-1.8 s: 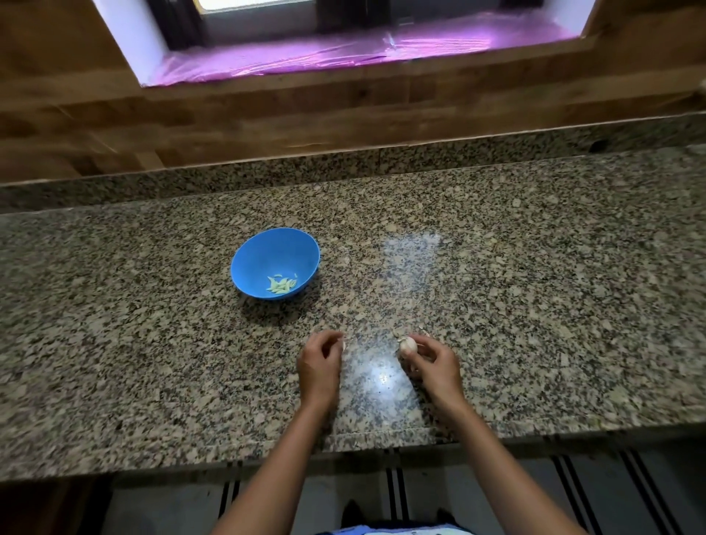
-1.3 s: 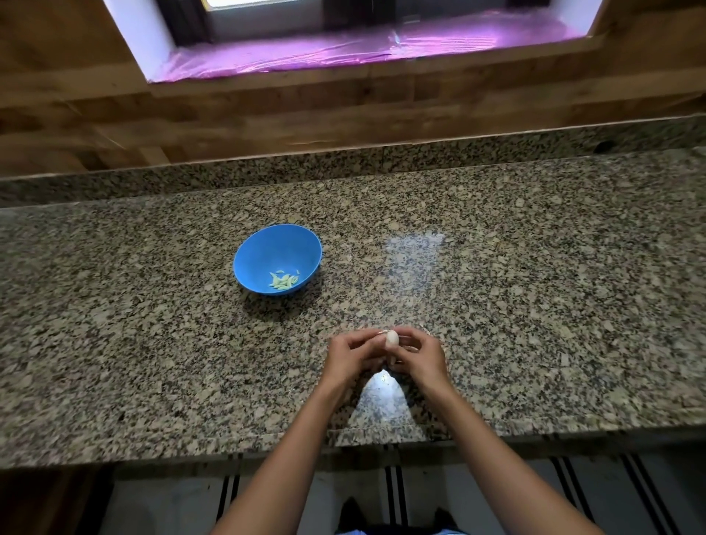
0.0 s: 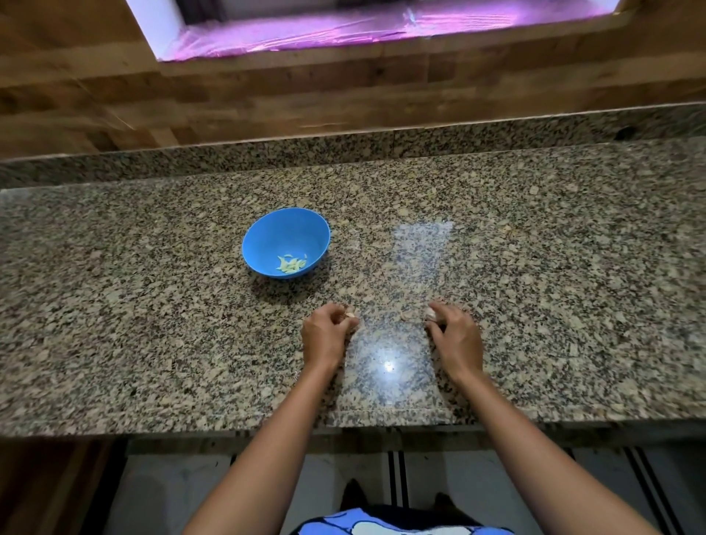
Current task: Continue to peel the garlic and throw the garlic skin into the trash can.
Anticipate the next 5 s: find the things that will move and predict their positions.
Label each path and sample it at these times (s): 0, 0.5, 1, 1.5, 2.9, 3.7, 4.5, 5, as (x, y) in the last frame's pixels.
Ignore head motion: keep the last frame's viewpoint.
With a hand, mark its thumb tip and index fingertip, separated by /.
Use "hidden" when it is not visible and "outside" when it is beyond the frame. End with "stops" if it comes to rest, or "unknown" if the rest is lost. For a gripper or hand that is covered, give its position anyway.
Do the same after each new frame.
small garlic clove: (351, 315) hidden hidden hidden (371, 313) (373, 318) (373, 329) (370, 323)
left hand: (355, 318)/(348, 311) (349, 314)/(351, 320) (362, 320)/(363, 317) (358, 316)/(357, 323) (361, 306)/(363, 315) (365, 318)/(364, 305) (367, 326)/(359, 318) (364, 323)/(360, 320)
right hand: (429, 321)/(431, 300) (423, 318)/(425, 298) (405, 317)/(417, 286) (380, 327)/(376, 317) (372, 313)/(371, 324) (376, 320)/(374, 333) (380, 326)/(374, 337) (376, 321)/(371, 321)

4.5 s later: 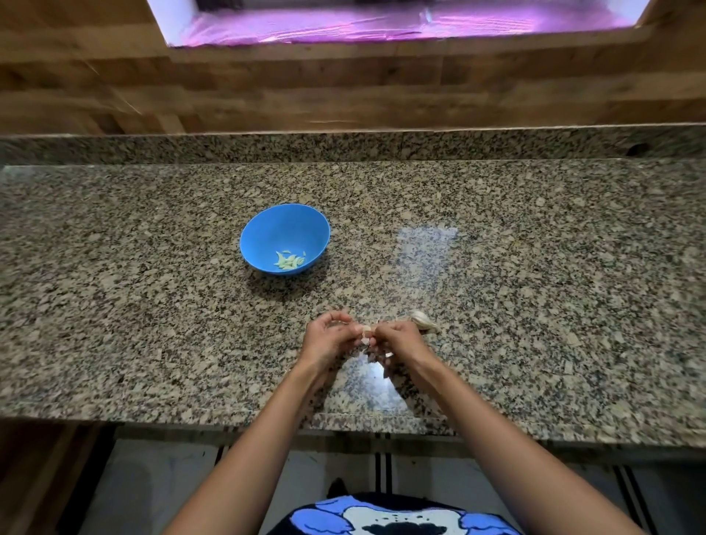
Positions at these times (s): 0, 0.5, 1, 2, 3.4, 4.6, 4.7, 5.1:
papery garlic skin: hidden hidden (374, 326) (370, 336) (372, 330) (404, 344) (409, 344) (366, 365)
left hand: (360, 329)/(353, 320) (358, 326)/(355, 322) (362, 324)/(362, 316) (362, 320)/(354, 307) (364, 322)/(352, 311) (381, 321)/(381, 296) (387, 335)/(392, 314) (311, 394)/(326, 377)
right hand: (374, 330)/(367, 340) (370, 324)/(365, 324) (375, 322)/(370, 325) (371, 319)/(365, 329) (365, 325)/(364, 325) (402, 343)/(402, 340) (407, 347)/(407, 343) (367, 355)/(366, 354)

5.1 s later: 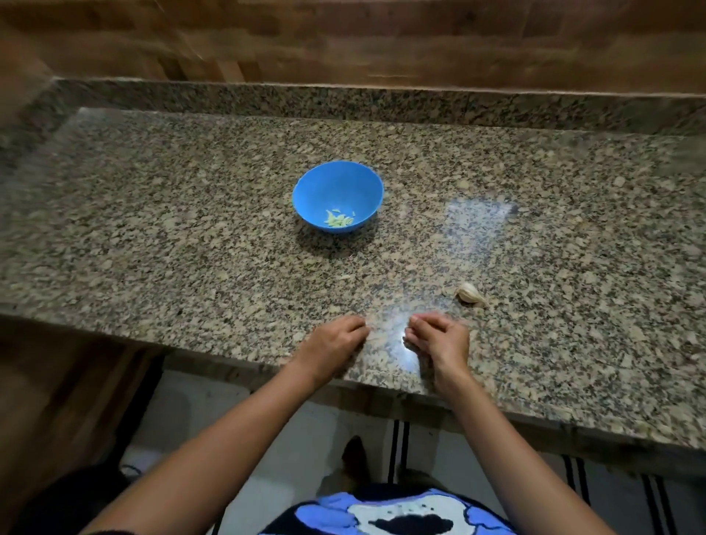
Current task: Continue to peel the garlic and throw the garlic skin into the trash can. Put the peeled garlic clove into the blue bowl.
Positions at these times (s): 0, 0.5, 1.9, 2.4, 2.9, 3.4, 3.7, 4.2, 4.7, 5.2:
papery garlic skin: (408, 329) (150, 431) outside outside hidden hidden hidden hidden hidden hidden
left hand: (350, 350)/(365, 336) (121, 456)/(109, 447) outside outside outside (253, 325)/(259, 309) (343, 283)/(344, 274) (355, 237)/(357, 242) (440, 283)/(448, 277) (438, 285)/(436, 287)
right hand: (410, 320)/(408, 319) (154, 430)/(147, 430) outside outside outside (269, 318)/(266, 307) (466, 300)/(470, 282) (452, 297)/(465, 275) (463, 304)/(474, 279) (466, 308)/(478, 282)

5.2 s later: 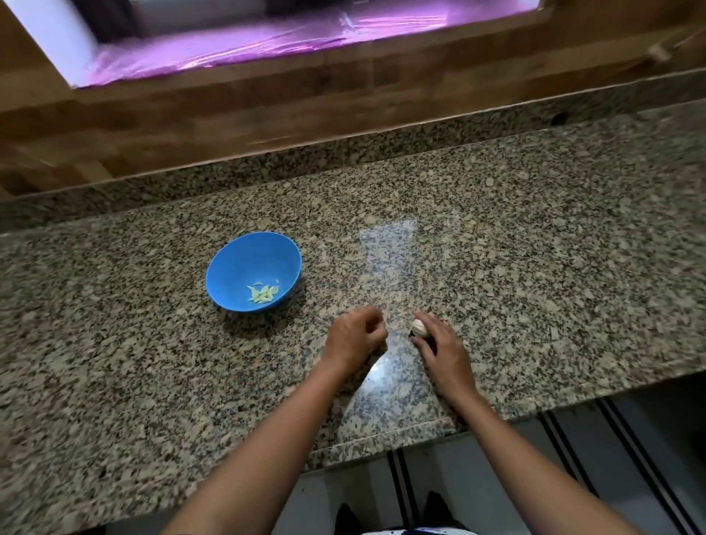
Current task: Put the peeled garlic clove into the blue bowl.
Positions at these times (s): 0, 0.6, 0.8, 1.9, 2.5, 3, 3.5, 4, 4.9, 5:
small garlic clove: hidden hidden hidden (356, 350) (365, 354) (359, 349) (357, 346) (357, 342) (319, 340) (318, 342)
left hand: (382, 325)/(381, 328) (353, 349)/(353, 350) (355, 351)/(354, 353) (355, 342)/(357, 330) (358, 346)/(359, 339) (359, 345)/(362, 346) (354, 344)/(356, 329) (356, 340)/(354, 323) (322, 349)/(316, 331) (319, 350)/(317, 336)
right hand: (414, 337)/(415, 309) (364, 372)/(373, 327) (362, 363)/(369, 328) (361, 349)/(354, 353) (372, 349)/(363, 357) (357, 349)/(357, 348) (362, 339)/(354, 344) (362, 345)/(354, 349) (378, 348)/(374, 359) (381, 352)/(376, 360)

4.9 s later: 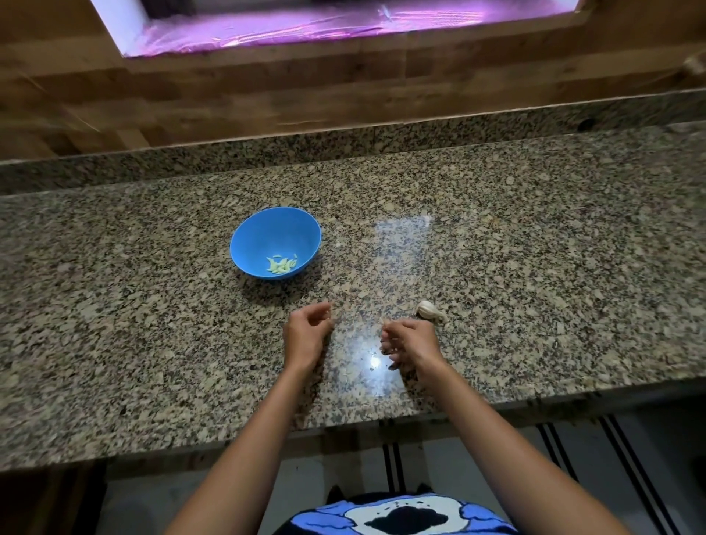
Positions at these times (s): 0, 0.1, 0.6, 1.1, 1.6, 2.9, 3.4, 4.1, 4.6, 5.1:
papery garlic skin: (384, 327) (387, 330) (426, 334) (370, 352) (223, 404) outside outside hidden hidden hidden
left hand: (333, 320)/(329, 305) (331, 321)/(329, 309) (390, 335)/(396, 316) (310, 395)/(321, 381) (162, 434)/(154, 426) outside outside (71, 472)/(59, 462) (339, 323)/(332, 321) (280, 251)/(287, 250)
right hand: (387, 324)/(382, 333) (389, 327)/(385, 335) (426, 334)/(420, 339) (371, 346)/(365, 353) (224, 401)/(219, 416) outside outside (94, 475)/(78, 456) (428, 316)/(431, 289) (415, 314)/(417, 291)

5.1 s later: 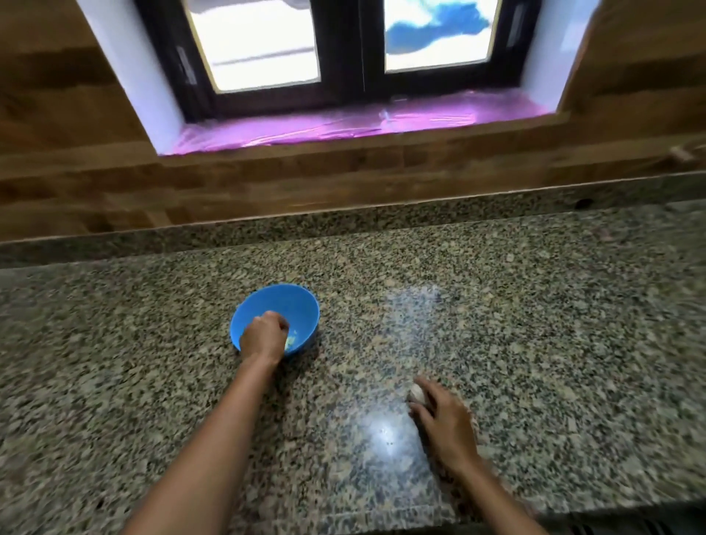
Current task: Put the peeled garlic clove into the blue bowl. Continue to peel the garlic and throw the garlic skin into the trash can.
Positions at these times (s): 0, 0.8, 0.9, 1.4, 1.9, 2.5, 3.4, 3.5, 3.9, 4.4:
white garlic bulb: (418, 394) (382, 380) (384, 383) (380, 386) (377, 382) (381, 384) (379, 385) (383, 380) (380, 390) (379, 392)
left hand: (279, 328)/(286, 326) (376, 380)/(380, 368) (380, 380)/(386, 375) (375, 381)/(383, 378) (369, 385)/(377, 375) (384, 391)/(378, 373) (382, 387)/(380, 373) (379, 383)/(375, 367) (385, 397)/(379, 376) (385, 397)/(384, 383)
right hand: (412, 402)/(414, 375) (383, 382)/(386, 370) (375, 389)/(383, 375) (379, 393)/(385, 376) (379, 386)/(376, 368) (379, 390)/(382, 375) (379, 391)/(377, 380) (381, 388)/(379, 378) (383, 387)/(371, 390) (382, 387)/(368, 397)

